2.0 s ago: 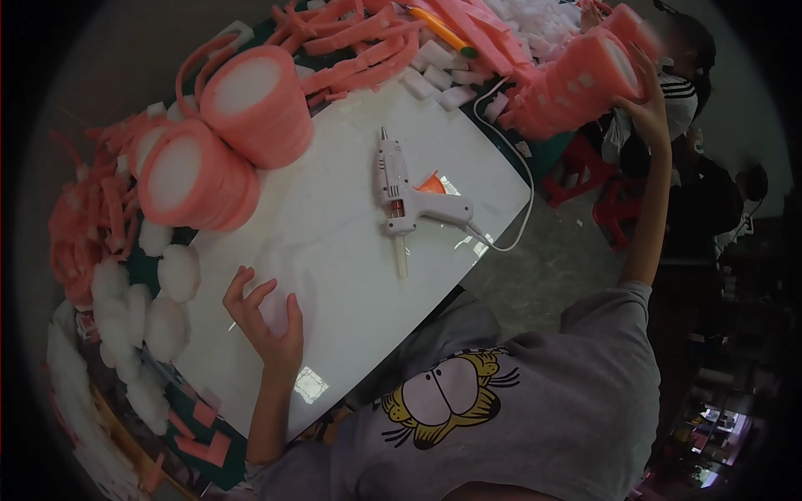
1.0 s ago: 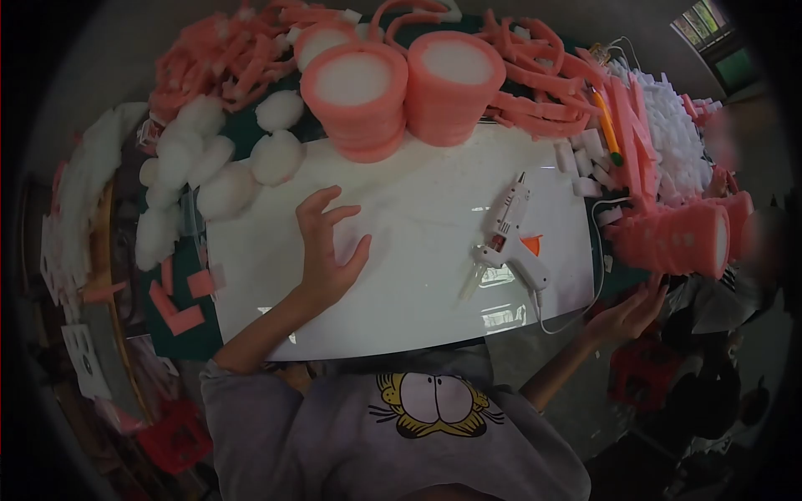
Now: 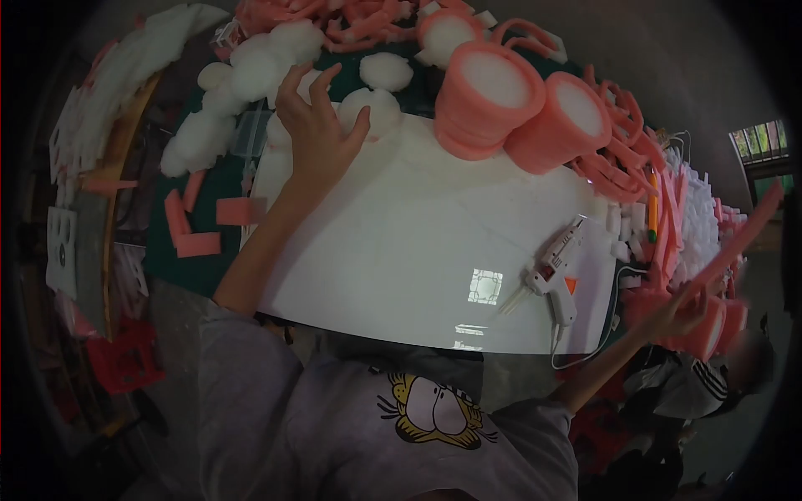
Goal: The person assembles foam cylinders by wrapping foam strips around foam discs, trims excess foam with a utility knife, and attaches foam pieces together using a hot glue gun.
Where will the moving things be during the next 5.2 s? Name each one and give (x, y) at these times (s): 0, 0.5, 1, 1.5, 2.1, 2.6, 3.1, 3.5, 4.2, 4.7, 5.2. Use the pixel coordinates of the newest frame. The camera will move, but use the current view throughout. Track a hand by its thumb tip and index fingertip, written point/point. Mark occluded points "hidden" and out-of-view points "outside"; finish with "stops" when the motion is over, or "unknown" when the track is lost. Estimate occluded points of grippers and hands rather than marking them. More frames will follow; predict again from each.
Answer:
long pink foam strip: (733, 247) (531, 256) (479, 262) (451, 252) (434, 254) (430, 256) (428, 246) (445, 216) (442, 208) (435, 228) (440, 245)
white foam disc: (298, 90) (307, 80) (466, 235) (467, 253) (463, 247) (466, 239) (479, 233) (504, 211) (508, 203) (481, 220) (477, 231)
left hand: (361, 109)/(339, 69) (316, 94)/(312, 67) (433, 243)/(441, 218) (452, 262)/(467, 244) (451, 264)/(449, 248) (448, 260)/(450, 228) (381, 267)/(415, 233) (397, 169)/(415, 172) (388, 151)/(407, 154) (420, 201)/(421, 184) (441, 252)/(457, 186)
right hand: (668, 267)/(687, 263) (597, 330)/(629, 307) (524, 291)/(565, 247) (498, 275)/(537, 226) (477, 273)/(489, 219) (486, 252)/(491, 227) (497, 246)/(505, 225) (522, 228)/(513, 216) (527, 220)/(515, 213) (502, 239)/(503, 223) (489, 252)/(492, 229)

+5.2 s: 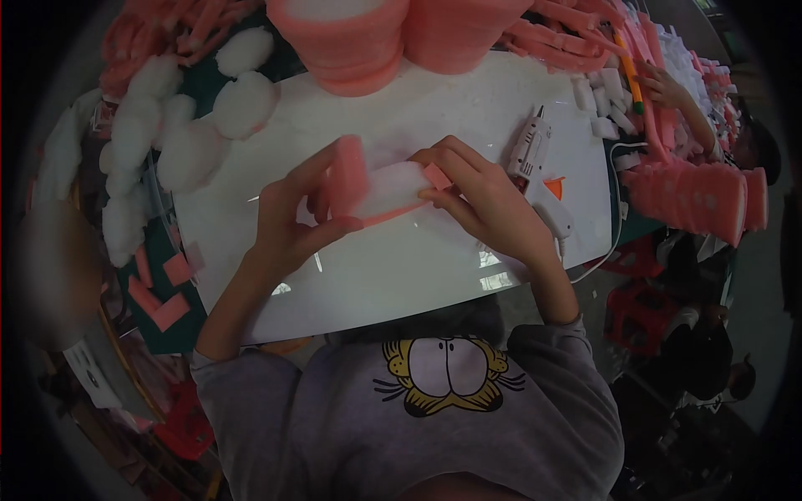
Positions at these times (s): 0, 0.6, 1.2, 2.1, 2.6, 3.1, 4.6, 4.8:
long pink foam strip: (357, 220) (384, 187) (358, 215) (349, 230) (367, 245) (370, 246) (372, 209) (368, 207)
white foam disc: (391, 187) (384, 168) (390, 195) (381, 209) (375, 211) (376, 208) (384, 265) (383, 264)
left hand: (363, 227)/(340, 144) (365, 217)/(372, 152) (365, 236)/(360, 188) (365, 236)/(347, 205) (379, 254)/(380, 225) (387, 254)/(382, 228) (404, 338)/(394, 327) (401, 331)/(385, 324)
right hand: (426, 198)/(419, 168) (422, 195)/(419, 168) (415, 212)/(404, 181) (417, 234)/(385, 191) (408, 253)/(391, 219) (410, 250)/(391, 218) (417, 333)/(365, 186) (409, 329)/(365, 192)

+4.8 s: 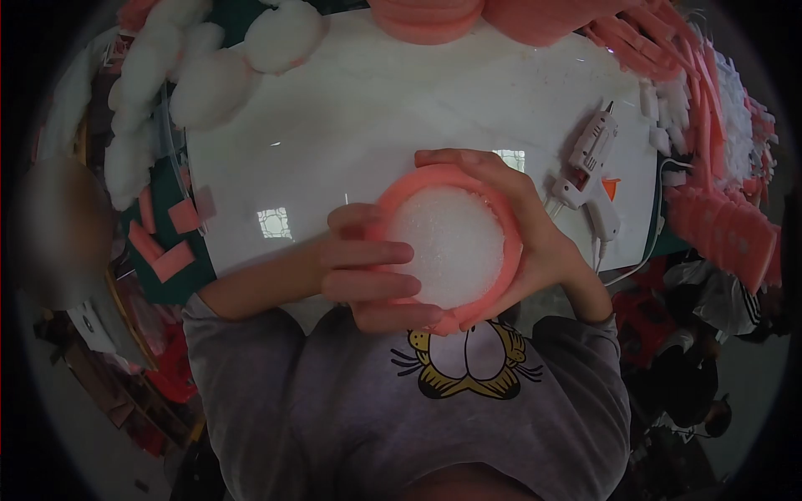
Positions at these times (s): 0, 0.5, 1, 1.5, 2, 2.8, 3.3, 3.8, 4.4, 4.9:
long pink foam strip: (439, 175) (447, 139) (441, 156) (387, 233) (433, 239) (412, 200) (416, 207) (425, 218) (420, 182) (412, 212)
white foam disc: (446, 245) (454, 210) (430, 221) (430, 213) (425, 197) (405, 142) (418, 143) (430, 157) (391, 110) (359, 81)
left hand: (450, 323)/(441, 319) (457, 289)/(460, 240) (446, 271)/(459, 261) (449, 238)/(461, 202) (434, 198)/(434, 163) (335, 89)/(382, 78) (351, 93)/(387, 61) (374, 126)/(389, 73) (358, 104)/(326, 53) (330, 81)/(319, 55)
right hand: (459, 322)/(445, 158) (458, 290)/(479, 131) (445, 306)/(454, 128) (445, 260)/(462, 119) (414, 164)/(426, 89) (443, 138)/(443, 80) (473, 136)/(468, 76) (474, 144)/(455, 91) (515, 126)/(506, 72) (484, 119)/(460, 81)

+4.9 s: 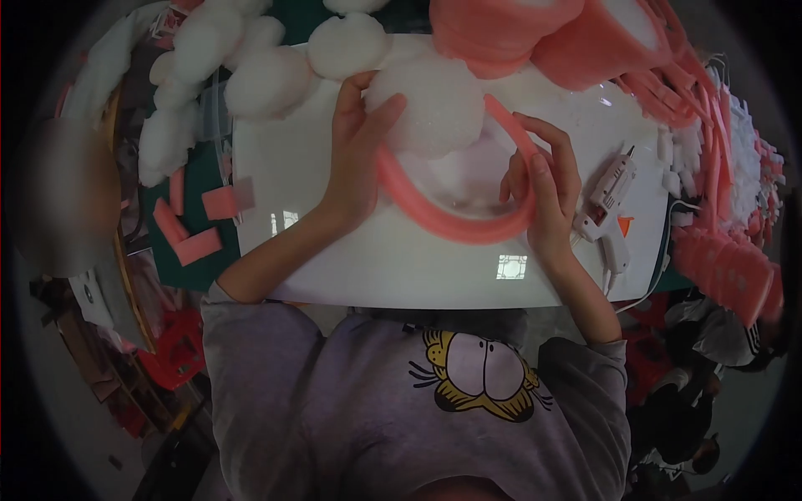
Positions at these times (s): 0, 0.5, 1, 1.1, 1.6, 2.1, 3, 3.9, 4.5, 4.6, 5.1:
long pink foam strip: (461, 229) (484, 233) (464, 246) (458, 252) (457, 243) (464, 211) (471, 187) (497, 176) (407, 182) (414, 183) (443, 180)
white foam disc: (427, 105) (471, 164) (217, 7) outside outside stops
white foam disc: (347, 45) (347, 45) (347, 45) (347, 45) (347, 45) (350, 38) (458, 161) (452, 187) (464, 181) (464, 182) (482, 177)
left hand: (403, 100)/(390, 73) (467, 190)/(467, 125) (245, 9)/(205, 13) (250, 1)/(204, 3) outside (352, 67)/(351, 25) (447, 183)/(444, 144) (458, 200)/(457, 167) (370, 217)/(381, 177) (411, 219)/(421, 172) (472, 217)/(474, 162)
right hand: (532, 156)/(513, 119) (533, 146)/(533, 112) (517, 168)/(520, 124) (507, 176)/(509, 130) (495, 181)/(507, 132) (536, 172)/(557, 124) (536, 153)/(562, 109) (508, 196)/(498, 158) (513, 191)/(502, 155) (512, 188)/(503, 152) (511, 196)/(500, 155)

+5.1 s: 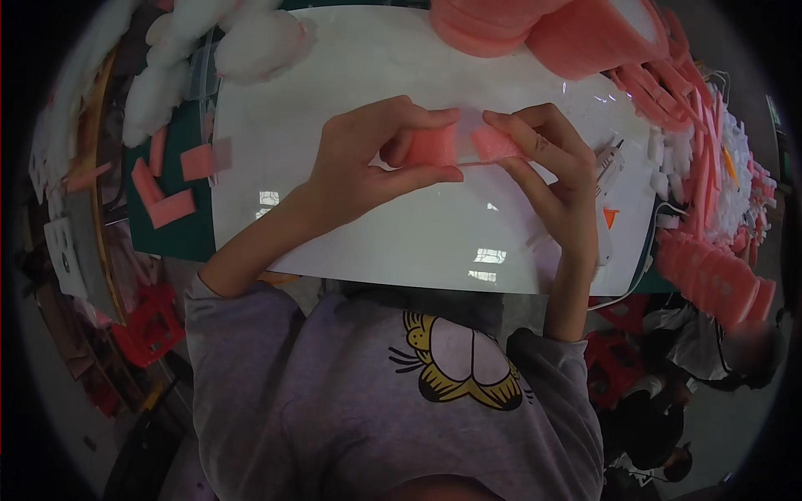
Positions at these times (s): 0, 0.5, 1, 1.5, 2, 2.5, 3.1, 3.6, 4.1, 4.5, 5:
long pink foam strip: (426, 148) (441, 174) (466, 192) (446, 153) (438, 136) (429, 165) (341, 114) (361, 128) stops
white foam disc: (466, 144) (475, 161) (478, 161) (481, 165) (473, 179) (460, 191) (429, 148) (452, 163) (459, 176) stops
orange utility knife: (728, 163) (728, 163) (728, 163) (728, 163) (728, 163) (728, 163) (728, 163) (728, 163) (728, 163) (732, 150) (737, 128)
left hand: (452, 182)/(459, 122) (461, 193)/(466, 147) (460, 213)/(475, 171) (454, 190)/(464, 133) (452, 172)/(468, 129) (446, 211)/(452, 170) (431, 201)/(440, 205) (464, 261)/(477, 226) (450, 205)/(478, 172) (450, 212)/(476, 164) (449, 211)/(477, 165)
right hand: (495, 165)/(487, 120) (489, 185)/(490, 149) (483, 202)/(491, 170) (508, 192)/(511, 160) (494, 249)/(482, 198) (508, 257)/(520, 185) (729, 159)/(738, 154) (716, 145)/(726, 158) (710, 150)/(715, 155) (713, 143)/(714, 139) (741, 159)/(739, 144)

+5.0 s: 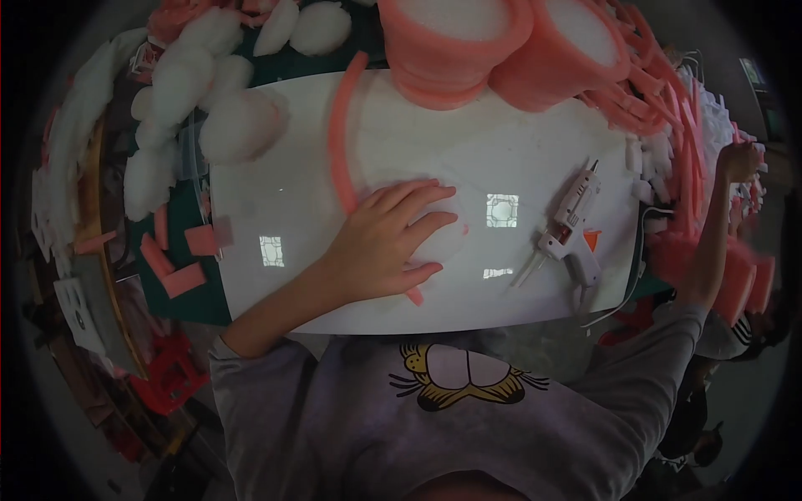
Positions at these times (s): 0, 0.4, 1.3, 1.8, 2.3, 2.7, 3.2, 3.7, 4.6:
orange utility knife: (710, 114) (709, 90) (494, 204) (522, 240) (506, 276) (499, 271) (505, 272) (504, 274) (495, 277)
left hand: (428, 267)/(447, 223) (428, 269)/(444, 225) (428, 264)/(441, 222) (432, 263)/(441, 218) (447, 270)/(455, 228) (445, 267)/(453, 227) stops
right hand: (721, 146)/(718, 129) (742, 109)/(737, 83) (485, 226)/(507, 189) (497, 288)/(537, 223) (498, 305)/(528, 265) (492, 304)/(516, 260) (498, 306)/(519, 261) (495, 308)/(518, 264) (487, 306)/(507, 265)

